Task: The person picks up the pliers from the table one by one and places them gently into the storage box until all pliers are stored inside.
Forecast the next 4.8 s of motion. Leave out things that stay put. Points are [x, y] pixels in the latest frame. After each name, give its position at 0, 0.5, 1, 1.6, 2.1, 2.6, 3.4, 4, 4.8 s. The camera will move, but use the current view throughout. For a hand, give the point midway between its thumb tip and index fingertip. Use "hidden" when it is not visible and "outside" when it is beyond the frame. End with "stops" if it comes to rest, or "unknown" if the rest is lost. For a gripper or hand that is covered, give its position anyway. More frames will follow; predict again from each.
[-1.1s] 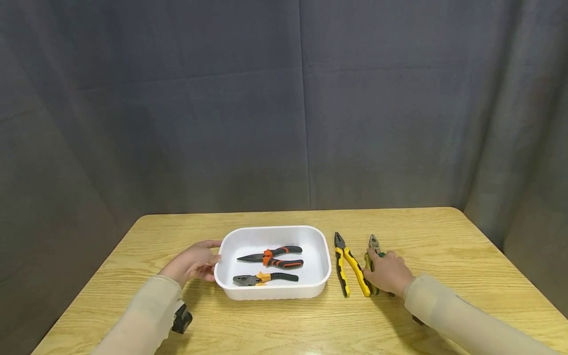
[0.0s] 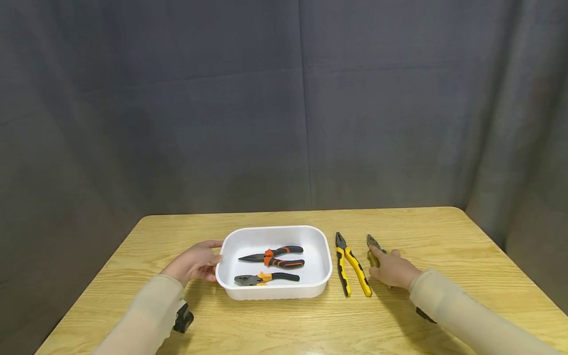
green and yellow pliers: [378, 252] [384, 252] [384, 247] [382, 241] [370, 240] [368, 236] [359, 231] [357, 226] [347, 224]
right hand: [367, 254] [371, 253] [372, 249] [369, 244] [363, 245] [360, 243] [350, 242] [347, 238] [341, 238]

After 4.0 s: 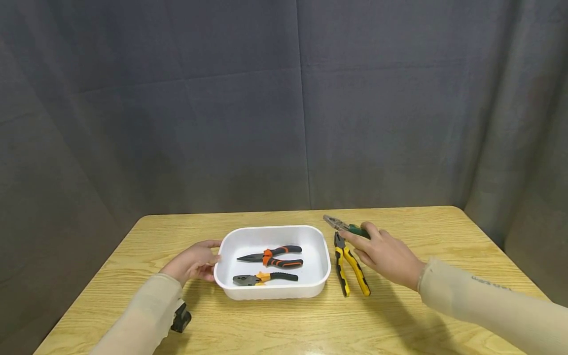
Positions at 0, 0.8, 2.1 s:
green and yellow pliers: [352, 230] [344, 228] [323, 238]
right hand: [345, 238] [339, 237] [324, 249]

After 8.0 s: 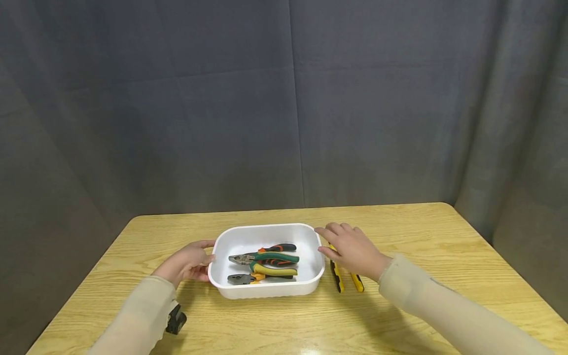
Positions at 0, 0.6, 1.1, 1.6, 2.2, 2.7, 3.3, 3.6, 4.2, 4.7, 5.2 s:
yellow and black pliers: [338, 271] [338, 271] [338, 271] [338, 252] [339, 250] [339, 250] [342, 250] [342, 250] [345, 249] [347, 245] [349, 240]
right hand: [316, 237] [329, 241] [329, 250] [328, 258] [328, 259] [330, 258] [333, 257] [333, 256] [337, 255] [341, 252] [344, 246]

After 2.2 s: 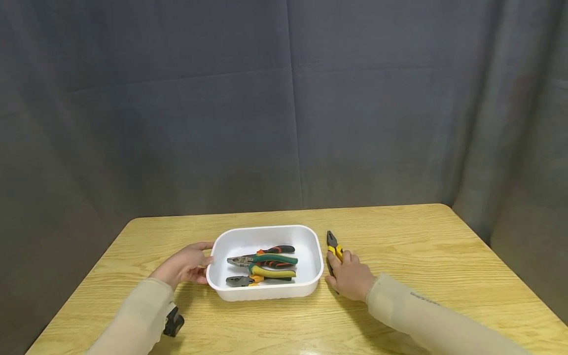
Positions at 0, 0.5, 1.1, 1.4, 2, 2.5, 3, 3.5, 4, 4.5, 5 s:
yellow and black pliers: [336, 252] [337, 252] [339, 252] [340, 252] [343, 251] [345, 247] [347, 243] [343, 239] [335, 236] [324, 236] [317, 232]
right hand: [326, 260] [328, 260] [331, 258] [332, 257] [335, 257] [339, 254] [342, 248] [339, 243] [333, 241] [325, 241] [321, 241]

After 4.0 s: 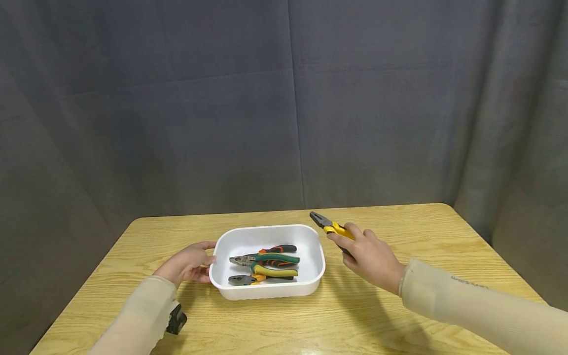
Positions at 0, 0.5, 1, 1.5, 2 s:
yellow and black pliers: [338, 233] [329, 233] [322, 232] [320, 234] [317, 236]
right hand: [335, 240] [327, 240] [323, 240] stops

